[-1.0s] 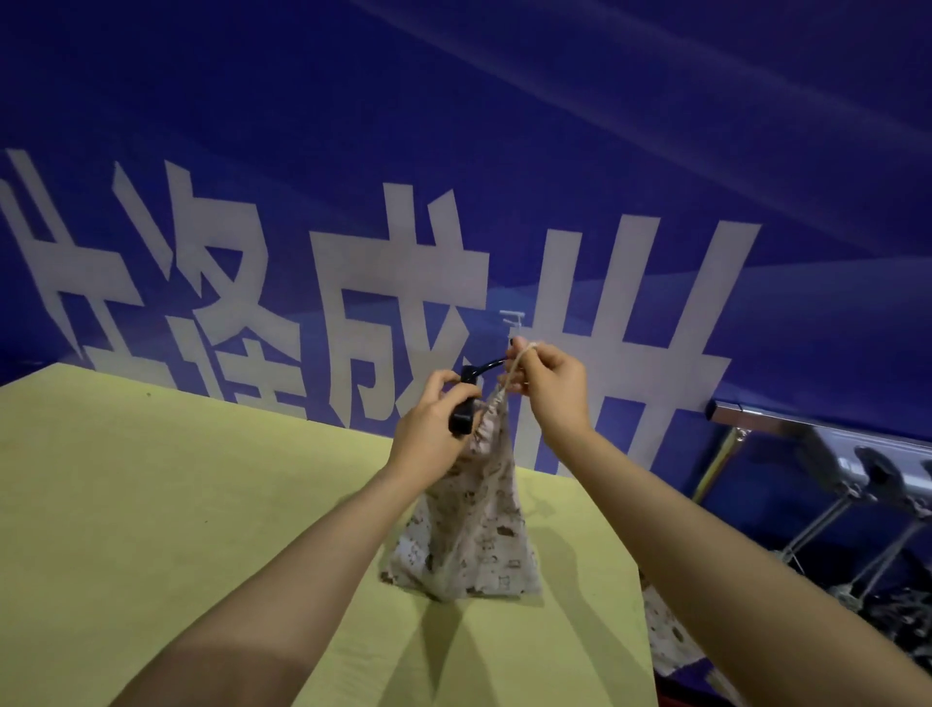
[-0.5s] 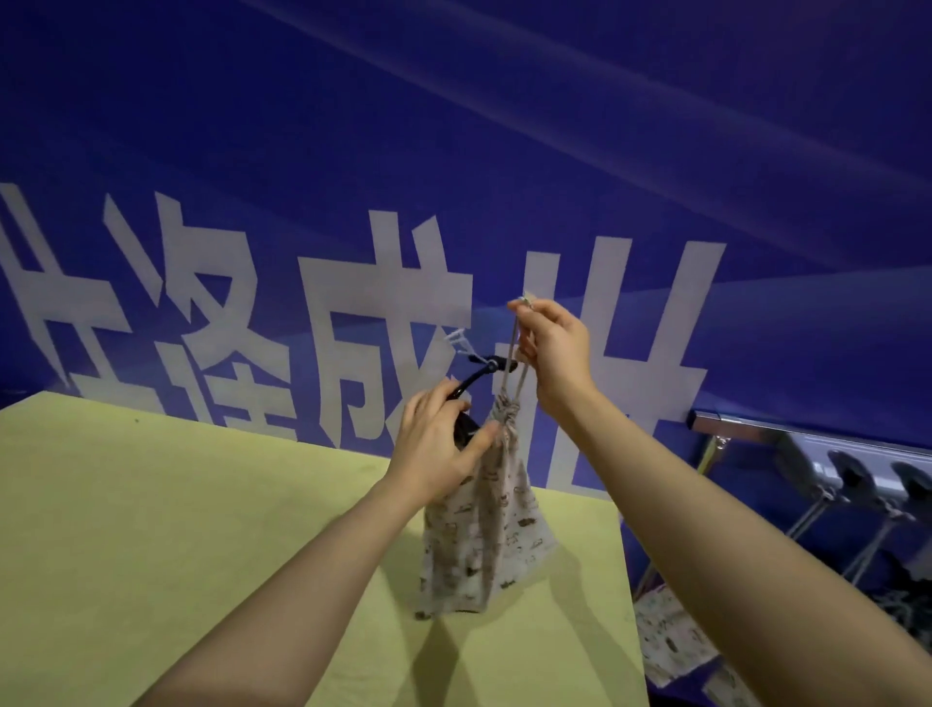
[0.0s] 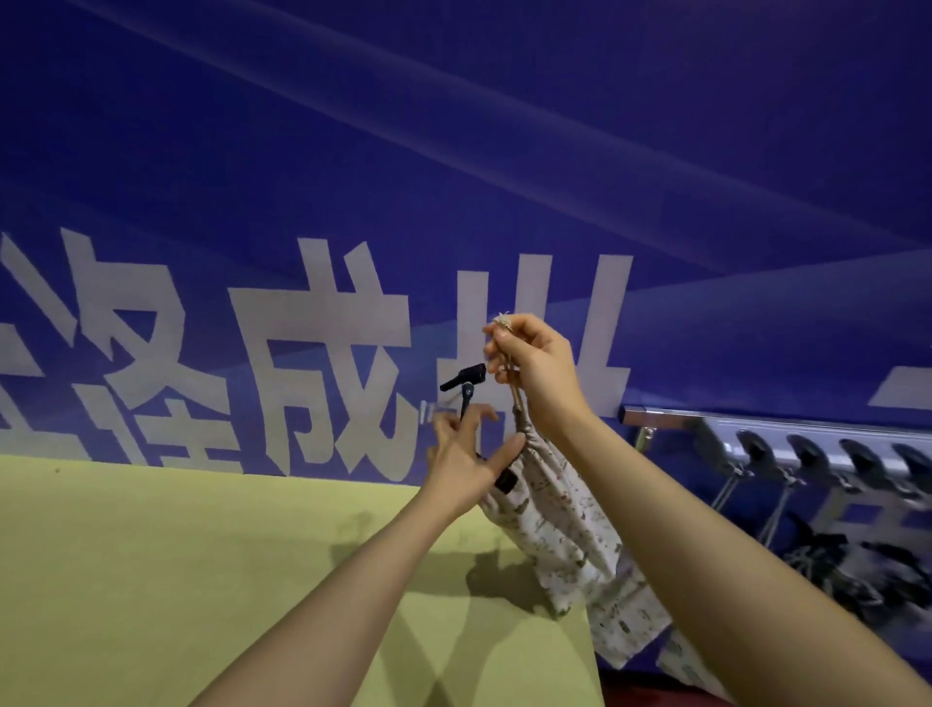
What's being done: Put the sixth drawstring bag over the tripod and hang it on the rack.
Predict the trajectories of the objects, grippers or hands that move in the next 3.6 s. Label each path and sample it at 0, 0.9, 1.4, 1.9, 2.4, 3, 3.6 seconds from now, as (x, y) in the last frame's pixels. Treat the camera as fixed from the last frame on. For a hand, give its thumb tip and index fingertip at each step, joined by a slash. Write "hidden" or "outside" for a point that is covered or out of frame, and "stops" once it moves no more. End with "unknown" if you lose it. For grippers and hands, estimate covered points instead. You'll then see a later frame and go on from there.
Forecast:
patterned drawstring bag with black tripod: (550, 518) outside outside outside outside outside outside
left hand: (524, 432)/(503, 421) (809, 574)/(770, 573) (906, 652)/(843, 645) outside/(914, 682) outside outside outside
right hand: (501, 333)/(486, 333) (872, 469)/(855, 482) outside outside outside outside outside

